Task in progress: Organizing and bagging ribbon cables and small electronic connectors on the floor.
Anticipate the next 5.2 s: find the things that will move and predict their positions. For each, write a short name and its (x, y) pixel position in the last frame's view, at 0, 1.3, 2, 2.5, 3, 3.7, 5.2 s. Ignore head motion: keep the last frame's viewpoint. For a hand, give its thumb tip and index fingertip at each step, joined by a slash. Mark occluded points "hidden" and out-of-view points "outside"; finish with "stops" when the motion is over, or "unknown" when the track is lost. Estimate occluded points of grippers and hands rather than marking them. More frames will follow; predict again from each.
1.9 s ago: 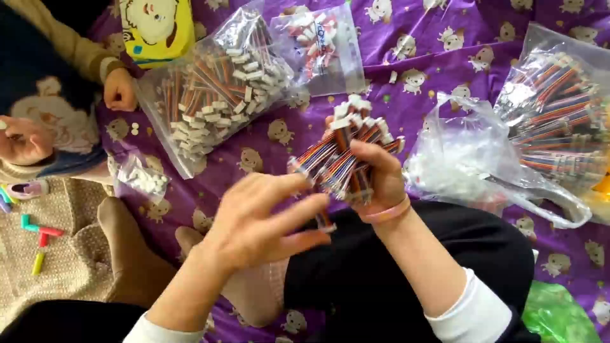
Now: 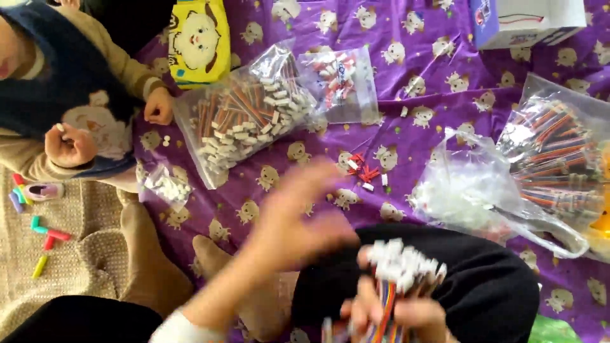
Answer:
bundle of ribbon cables with white connectors: (396, 291) (402, 315) outside outside outside outside outside
zip bag of ribbon cables with white connectors: (246, 114) (328, 260) (352, 296) (357, 292) (352, 278) stops
left hand: (348, 233)/(345, 181) (342, 292)/(328, 294) outside outside outside outside outside
right hand: (397, 312)/(364, 261) (369, 302)/(364, 292) (408, 340)/(409, 309) outside/(422, 319) (412, 339)/(415, 308) (412, 342)/(414, 311) outside/(430, 289)

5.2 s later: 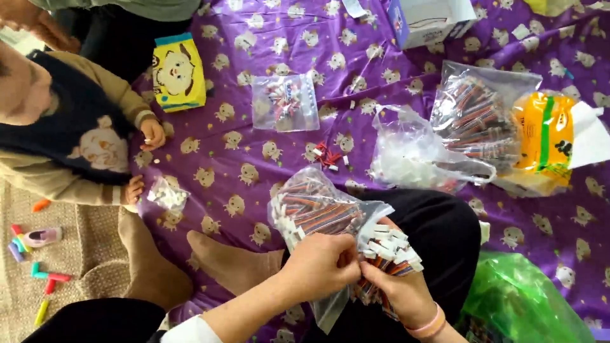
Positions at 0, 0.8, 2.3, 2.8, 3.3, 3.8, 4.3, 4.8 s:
bundle of ribbon cables with white connectors: (391, 262) (425, 274) (398, 219) (411, 207) (393, 221) (392, 216) (348, 192) (346, 180)
zip bag of ribbon cables with white connectors: (319, 224) (334, 222) (318, 192) (318, 192) (318, 192) (318, 192) (318, 192) (338, 217)
left hand: (354, 267)/(347, 267) (322, 233)/(307, 239) (385, 228)/(368, 181) (403, 246)/(393, 171) (375, 175)/(383, 136) (393, 255)/(383, 162) (383, 214)/(380, 185) (370, 200)/(358, 159)
right hand: (363, 270)/(378, 220) (402, 276)/(419, 237) (385, 215)/(365, 209) (384, 215)/(383, 168) (380, 220)/(371, 193) (368, 238)/(377, 211) (369, 253)/(377, 152) (375, 205)/(369, 168)

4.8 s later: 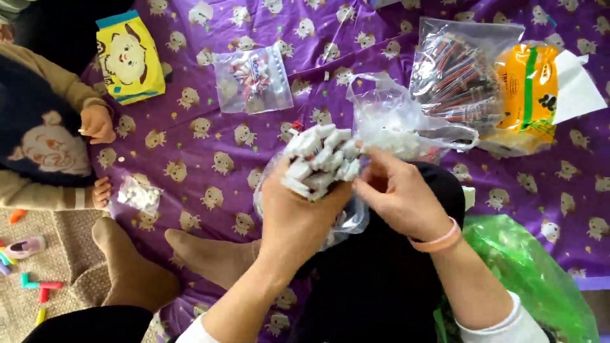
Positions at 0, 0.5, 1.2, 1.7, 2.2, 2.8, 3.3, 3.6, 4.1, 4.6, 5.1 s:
bundle of ribbon cables with white connectors: (321, 167) (309, 235) (310, 209) hidden hidden hidden hidden hidden hidden hidden hidden
zip bag of ribbon cables with white connectors: (319, 205) (290, 197) (293, 215) (295, 229) (295, 229) (295, 229) (288, 233) (277, 211) (277, 214) (258, 229) (253, 224)
left hand: (349, 186)/(333, 141) (300, 265)/(303, 226) (286, 214)/(282, 200) (258, 194)/(270, 178) unknown
right hand: (359, 188)/(350, 148) (346, 203)/(334, 151) (337, 178)/(316, 154) (355, 182)/(321, 156) (459, 58)/(455, 54) (354, 236)/(331, 209) (361, 210)/(354, 207) (372, 187)/(370, 186) (343, 195)/(340, 187) (331, 200)/(327, 189) (327, 188)/(323, 180)

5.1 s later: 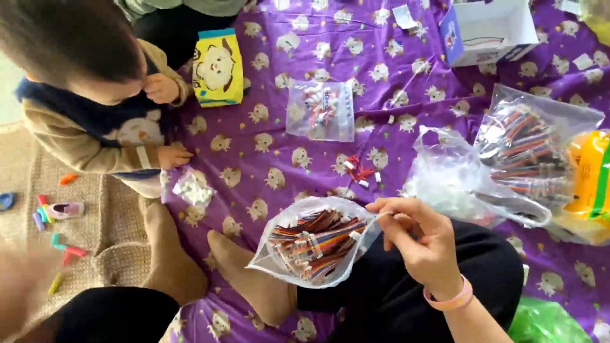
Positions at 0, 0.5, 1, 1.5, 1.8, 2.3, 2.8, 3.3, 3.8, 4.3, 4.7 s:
zip bag of ribbon cables with white connectors: (315, 242) (326, 214) (323, 223) (320, 221) (323, 222) (318, 220) (325, 211) (335, 219) (336, 220) (312, 220) (285, 206)
left hand: (127, 264)/(122, 209) (313, 245)/(324, 220) (264, 222)/(263, 218) (266, 214)/(239, 222) (283, 232)/(278, 227) (299, 204)/(285, 198) (335, 251)/(330, 239) (322, 233)/(326, 220) (315, 225)/(314, 219) (292, 138)/(304, 110) (372, 219)/(369, 203)
right hand: (381, 223)/(381, 215) (389, 193)/(391, 185) (378, 200)/(380, 191) (378, 201)/(381, 190) (378, 202)/(380, 192) (380, 197)/(382, 187) (385, 195)/(386, 185) (369, 201)/(368, 192) (377, 207)/(378, 202) (385, 205)/(384, 197) (386, 199)/(390, 188)

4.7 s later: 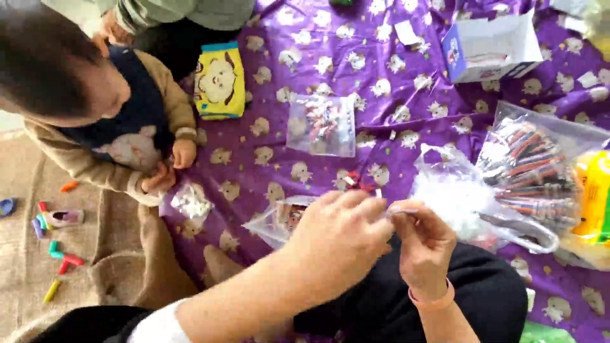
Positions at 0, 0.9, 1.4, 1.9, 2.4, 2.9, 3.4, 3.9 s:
zip bag of ribbon cables with white connectors: (295, 224) (326, 229) (324, 236) (296, 228) (362, 230) (362, 232) (339, 233) (320, 229)
left hand: (383, 241)/(379, 224) outside/(495, 313) (142, 227)/(176, 225) (384, 225)/(381, 220) (380, 217)/(370, 221) (326, 220)/(320, 220) (314, 233)/(311, 231) (252, 242)/(252, 237)
right hand: (396, 221)/(401, 211) (398, 216)/(401, 210) (403, 218)/(407, 210) (398, 226)/(400, 217) (395, 225)/(401, 219) (387, 224)/(398, 207) (350, 225)/(344, 219) (342, 221)/(341, 221)

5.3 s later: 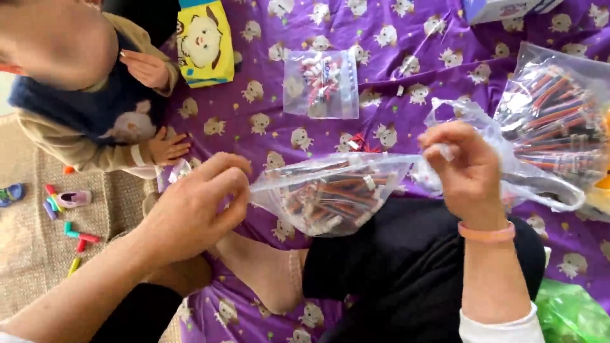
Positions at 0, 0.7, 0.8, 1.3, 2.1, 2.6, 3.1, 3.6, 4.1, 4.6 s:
zip bag of ribbon cables with white connectors: (329, 193) (359, 127) (386, 108) outside outside stops
zip bag of bare ribbon cables: (558, 114) (558, 114) (558, 114) (558, 114) (558, 114) (558, 114) (558, 114) (558, 114) (544, 130) (442, 156)
thin plastic carrier bag of white connectors: (496, 167) (496, 167) (496, 167) (496, 167) (496, 167) (529, 223) (537, 237) stops
orange tissue pack: (604, 162) (604, 162) (604, 162) (604, 162) (604, 162) (604, 162) outside outside stops
small bunch of red wires with connectors: (360, 144) (360, 144) (360, 144) (360, 144) (377, 144) (370, 135) (361, 124) (352, 111) stops
left hand: (240, 198)/(238, 194) (277, 91)/(283, 63) (287, 84)/(291, 58) (293, 78)/(293, 62) (380, 158)/(385, 121) (395, 168)/(401, 136) (382, 159)/(389, 152) (384, 121)/(388, 116) (371, 144)/(380, 131) (417, 137)/(420, 126)
right hand: (412, 170)/(420, 137) (377, 135)/(365, 117) (415, 105)/(389, 102) outside (455, 128)/(443, 112) (533, 240)/(539, 246) outside (582, 158)/(604, 155) (608, 70)/outside (446, 98)/(434, 73)

